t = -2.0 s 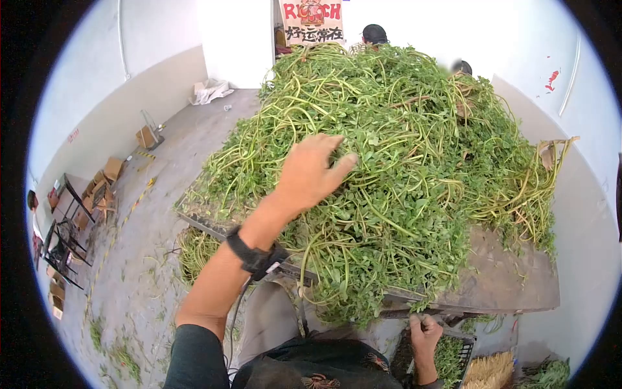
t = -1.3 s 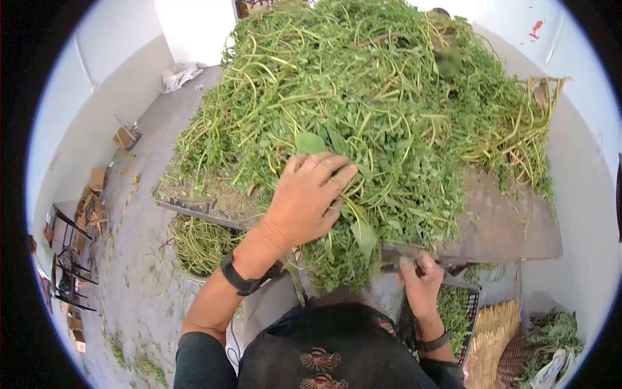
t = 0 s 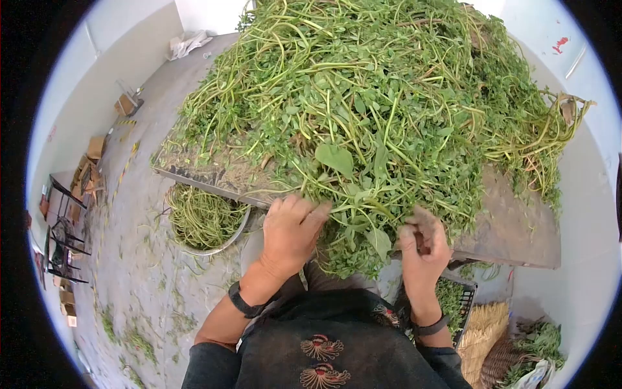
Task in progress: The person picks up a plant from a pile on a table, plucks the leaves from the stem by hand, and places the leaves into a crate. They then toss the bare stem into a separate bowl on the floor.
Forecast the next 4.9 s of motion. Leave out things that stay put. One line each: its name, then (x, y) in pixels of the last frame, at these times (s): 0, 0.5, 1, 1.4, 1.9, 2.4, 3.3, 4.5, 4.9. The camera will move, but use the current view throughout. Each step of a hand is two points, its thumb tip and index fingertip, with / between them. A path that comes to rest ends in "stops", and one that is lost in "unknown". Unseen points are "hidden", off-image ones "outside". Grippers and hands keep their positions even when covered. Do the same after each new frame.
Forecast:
bunch of leafy sprigs: (377, 238) (365, 213) (418, 266) (406, 271) (374, 305) hidden hidden hidden hidden
green plant stem: hidden (316, 213) (250, 204) (298, 229) (358, 252) (341, 275) (365, 283) (313, 288) hidden
left hand: (318, 223)/(328, 206) (322, 222)/(331, 199) (262, 209)/(264, 196) (300, 229)/(307, 231) (347, 261)/(350, 261) (336, 278)/(339, 278) (369, 280)/(351, 280) (302, 291)/(315, 282) unknown
right hand: (400, 232)/(415, 211) (398, 229)/(390, 221) (449, 209)/(434, 237) (441, 209)/(421, 224) (367, 268)/(379, 272) (344, 290)/(345, 283) (375, 309)/(373, 305) (319, 296)/(320, 310) unknown

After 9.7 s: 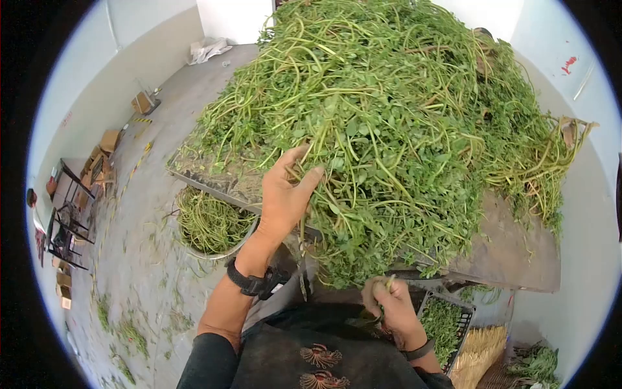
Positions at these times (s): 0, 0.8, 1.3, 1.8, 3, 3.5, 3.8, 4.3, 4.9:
bunch of leafy sprigs: (371, 313) (367, 269) (377, 269) (378, 273) (323, 303) (324, 305) (313, 307) (312, 305) (316, 302)
green plant stem: (316, 156) (354, 250) (309, 253) (308, 257) (304, 233) (297, 256) (300, 246) (291, 246) (295, 252)
left hand: (322, 171)/(305, 141) (353, 257)/(357, 240) (317, 219)/(325, 221) (328, 232)/(335, 239) (291, 218)/(303, 223) (302, 245)/(309, 248) (308, 252)/(316, 254) (296, 244)/(303, 255) (298, 259)/(294, 265)
right hand: (374, 284)/(371, 302) (386, 225)/(378, 222) (422, 226)/(406, 234) (430, 228)/(411, 237) (310, 282)/(310, 278) (331, 264)/(321, 270) (310, 275)/(304, 276) (308, 273)/(301, 269) (317, 273)/(313, 266)

